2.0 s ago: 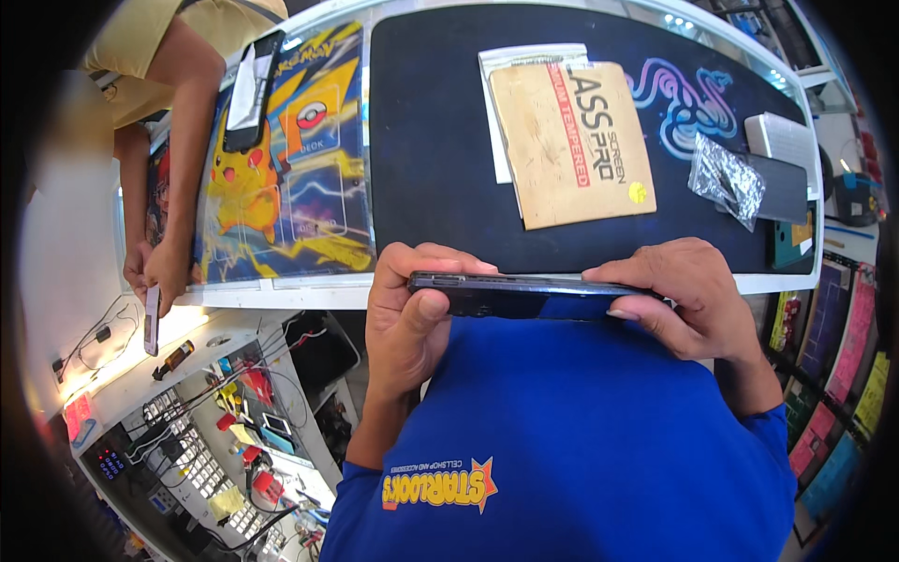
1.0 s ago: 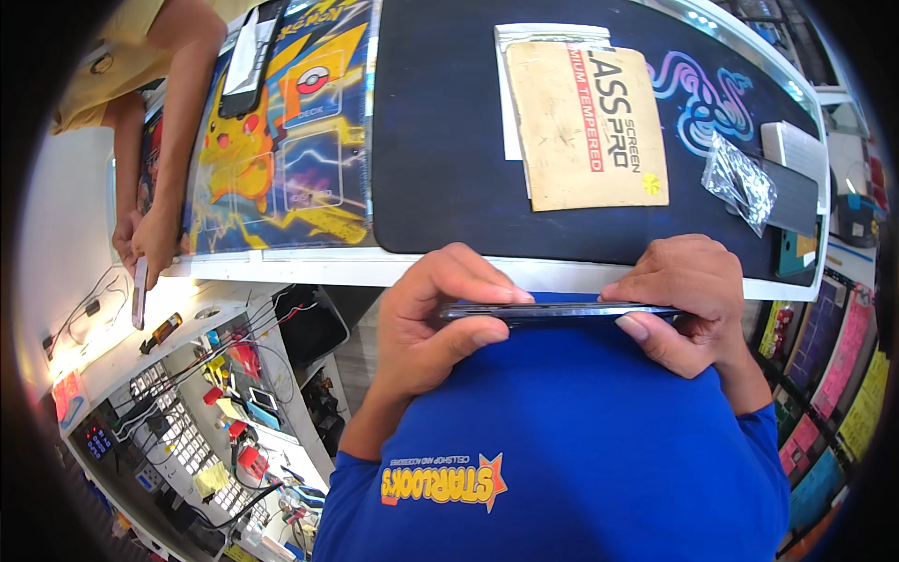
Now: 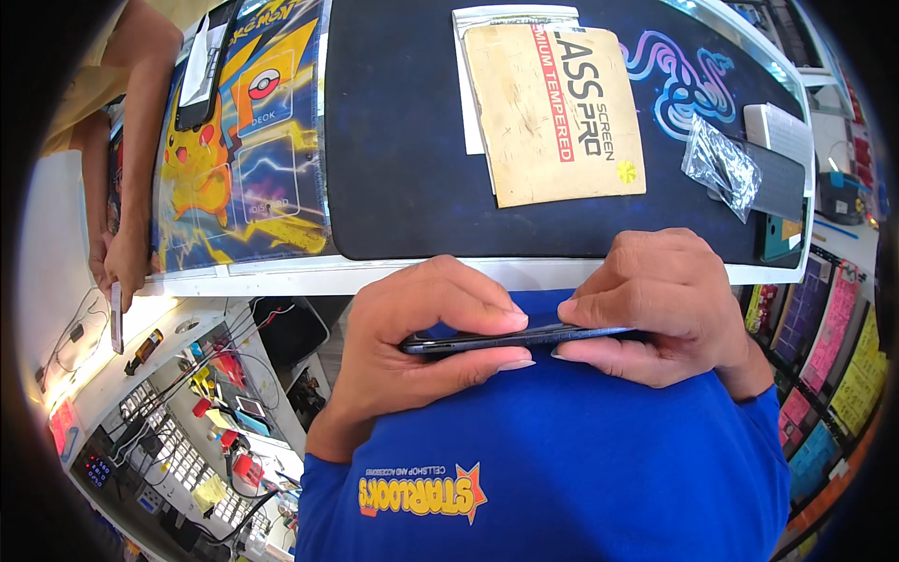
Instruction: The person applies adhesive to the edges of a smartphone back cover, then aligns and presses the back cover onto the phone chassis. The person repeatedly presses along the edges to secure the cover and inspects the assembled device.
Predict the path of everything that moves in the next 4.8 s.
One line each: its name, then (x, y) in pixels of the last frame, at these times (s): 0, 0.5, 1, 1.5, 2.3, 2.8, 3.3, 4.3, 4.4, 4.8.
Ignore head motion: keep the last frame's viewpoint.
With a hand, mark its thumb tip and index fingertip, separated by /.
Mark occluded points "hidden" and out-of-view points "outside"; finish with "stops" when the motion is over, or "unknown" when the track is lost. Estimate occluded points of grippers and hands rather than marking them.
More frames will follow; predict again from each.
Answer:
black smartphone with exposed battery: (531, 337) (530, 340) (535, 334) (541, 329) (537, 341) (529, 339) (515, 204) (536, 189) (520, 194) (556, 269)
left hand: (516, 361)/(509, 327) (511, 362)/(507, 335) (502, 358)/(495, 327) (502, 355)/(496, 321) (506, 367)/(502, 335) (507, 360)/(503, 333) (419, 188)/(428, 170) (454, 260)/(454, 202) (442, 244)/(437, 179) (466, 307)/(481, 233)
right hand: (567, 345)/(583, 319) (571, 349)/(583, 323) (591, 347)/(596, 311) (599, 346)/(603, 311) (588, 355)/(601, 328) (576, 365)/(578, 329) (642, 191)/(565, 161) (650, 89)/(557, 101) (689, 112)/(569, 94) (660, 260)/(613, 205)

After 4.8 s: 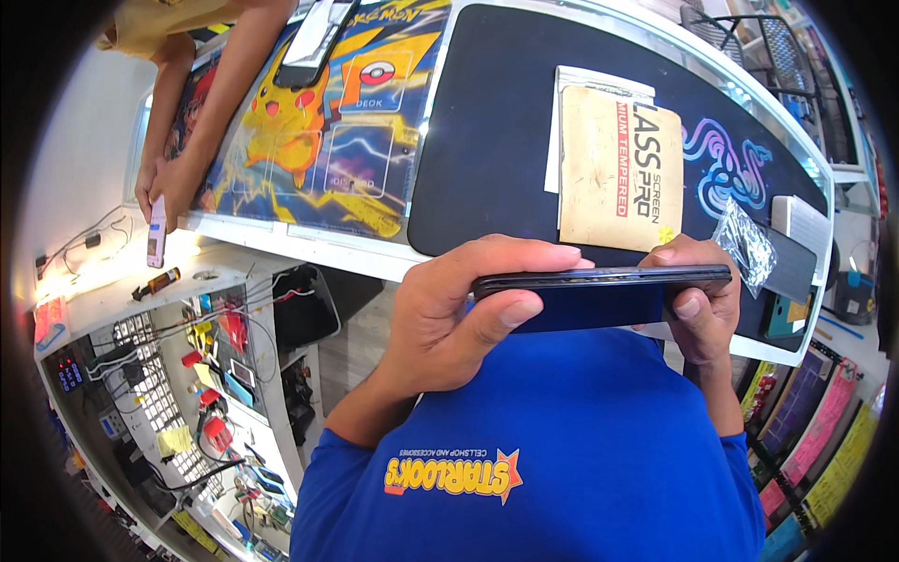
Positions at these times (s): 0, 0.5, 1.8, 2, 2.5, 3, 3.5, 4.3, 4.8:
black smartphone with exposed battery: (604, 292) (610, 302) (593, 325) (593, 326) (608, 317) (611, 296) (661, 291) (623, 264) (622, 251)
left hand: (534, 303)/(558, 248) (551, 320)/(572, 273) (554, 343)/(572, 311) (559, 348)/(579, 310) (568, 334)/(591, 301) (563, 316)/(581, 276) (643, 319)/(654, 265) (607, 282)/(617, 235) (601, 279)/(607, 221)
right hand: (682, 303)/(652, 255) (706, 324)/(667, 267) (638, 345)/(632, 309) (634, 345)/(627, 310) (640, 338)/(631, 300) (656, 321)/(649, 267) (641, 318)/(647, 274) (610, 302)/(610, 252) (623, 277)/(621, 236)

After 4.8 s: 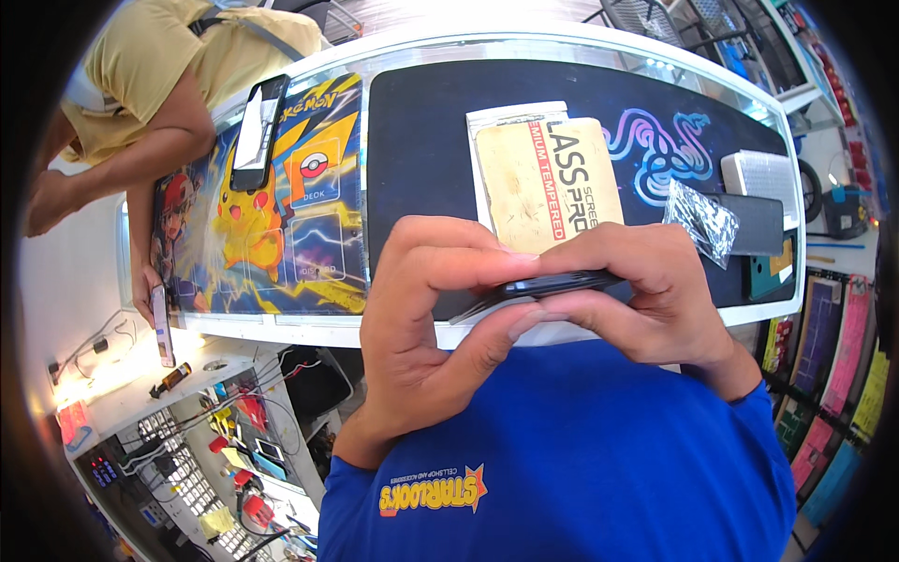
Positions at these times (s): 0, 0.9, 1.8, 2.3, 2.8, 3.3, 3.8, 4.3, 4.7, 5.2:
black smartphone with exposed battery: (541, 288) (609, 278) (545, 272) (547, 261) (547, 260) (541, 294) (542, 298) (550, 308) (539, 308) (535, 297)
left hand: (528, 318)/(514, 270) (567, 294)/(571, 267) (501, 282)/(485, 254) (506, 267)/(496, 242) (507, 268)/(495, 237) (509, 311)/(506, 274) (507, 309)/(507, 278) (515, 312)/(517, 280) (505, 323)/(483, 260) (493, 309)/(471, 265)
right hand: (552, 308)/(539, 274) (596, 294)/(601, 263) (629, 272)/(625, 244) (630, 259)/(634, 238) (615, 263)/(619, 217) (594, 274)/(591, 247) (596, 279)/(588, 258) (596, 286)/(591, 264) (615, 277)/(600, 254) (611, 282)/(603, 249)

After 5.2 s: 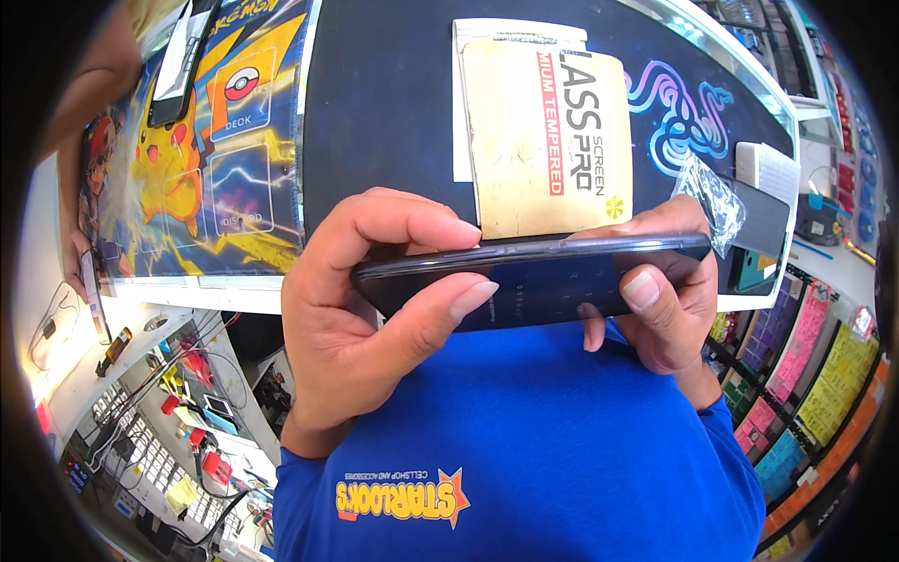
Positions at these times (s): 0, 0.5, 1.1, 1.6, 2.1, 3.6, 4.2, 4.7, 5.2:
black smartphone with exposed battery: (534, 282) (548, 277) (377, 181) (314, 226) (305, 230) (428, 263) (508, 279) (589, 252) (561, 267)
left hand: (474, 294)/(448, 231) (472, 306)/(438, 219) (179, 333)/(343, 15) (145, 282)/(240, 64) (150, 286)/(281, 68) (317, 316)/(298, 219) (558, 313)/(574, 243) (645, 359)/(678, 213) (585, 379)/(578, 269)
right hand: (632, 274)/(622, 226) (634, 305)/(640, 240) (607, 217)/(483, 151) (584, 281)/(498, 185) (592, 268)/(508, 182) (489, 301)/(482, 233) (519, 244)/(495, 193) (536, 276)/(506, 227) (519, 303)/(501, 269)

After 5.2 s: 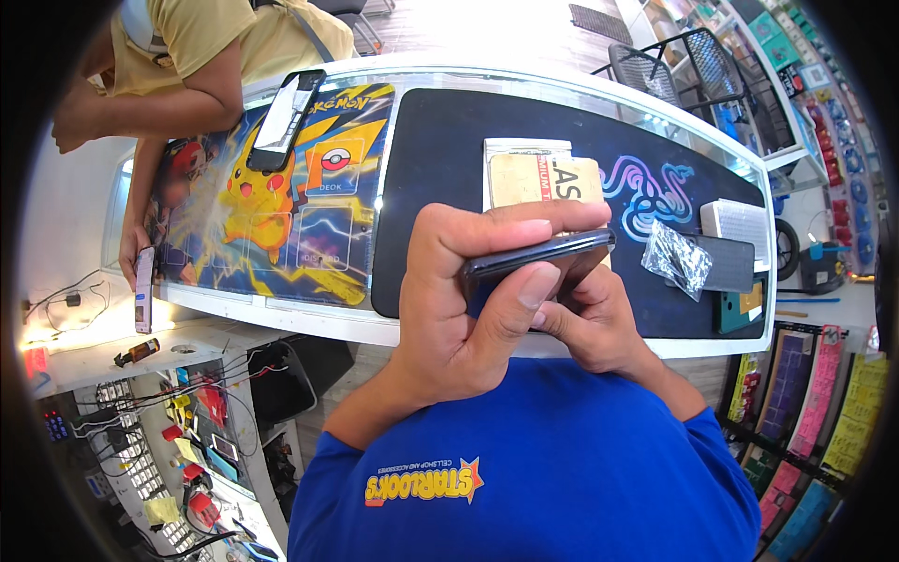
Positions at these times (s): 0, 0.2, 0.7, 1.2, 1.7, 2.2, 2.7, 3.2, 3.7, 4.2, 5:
black smartphone with exposed battery: (542, 264) (539, 273) (515, 277) (529, 281) (572, 289) (546, 303) (627, 228) (654, 275) (668, 276) (654, 302) (607, 268)
left hand: (548, 281)/(533, 226) (542, 297)/(528, 237) (531, 288)/(526, 237) (486, 256)/(521, 173) (519, 233)/(533, 176) (494, 251)/(497, 160) (581, 291)/(571, 216) (609, 303)/(600, 271) (613, 301)/(613, 264) (565, 239)/(587, 237) (565, 263)/(579, 241)
right hand: (524, 313)/(512, 293) (522, 317)/(511, 297) (531, 320)/(524, 288) (545, 318)/(530, 296) (586, 267)/(538, 305) (577, 266)/(518, 282) (661, 229)/(616, 190) (657, 302)/(672, 252) (667, 308)/(690, 254) (597, 314)/(627, 309) (676, 274)/(629, 207)

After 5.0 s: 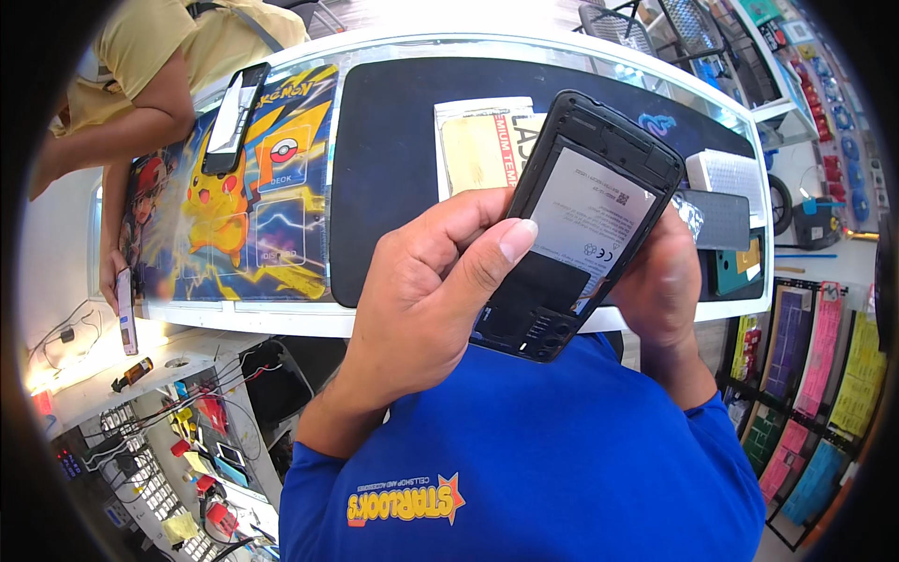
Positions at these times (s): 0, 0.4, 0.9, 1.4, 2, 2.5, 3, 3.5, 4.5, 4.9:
black smartphone with exposed battery: (576, 232) (576, 245) (569, 242) (555, 249) (561, 250) (552, 250) (562, 233) (561, 239) (544, 263) (572, 264)
left hand: (521, 231)/(540, 203) (502, 231)/(510, 194) (482, 236)/(498, 200) (496, 234)/(505, 205) (510, 212)/(512, 205) (507, 173)/(518, 177) (496, 226)/(505, 181) (495, 202)/(515, 177) (470, 116)/(485, 160) (502, 256)/(522, 197)
right hand: (660, 234)/(598, 160) (607, 208)/(570, 175) (587, 214)/(563, 175) (603, 213)/(565, 174) (590, 220)/(557, 178) (587, 192)/(547, 162) (597, 169)/(556, 149) (585, 175)/(541, 154) (558, 218)/(508, 180) (567, 168)/(510, 165)

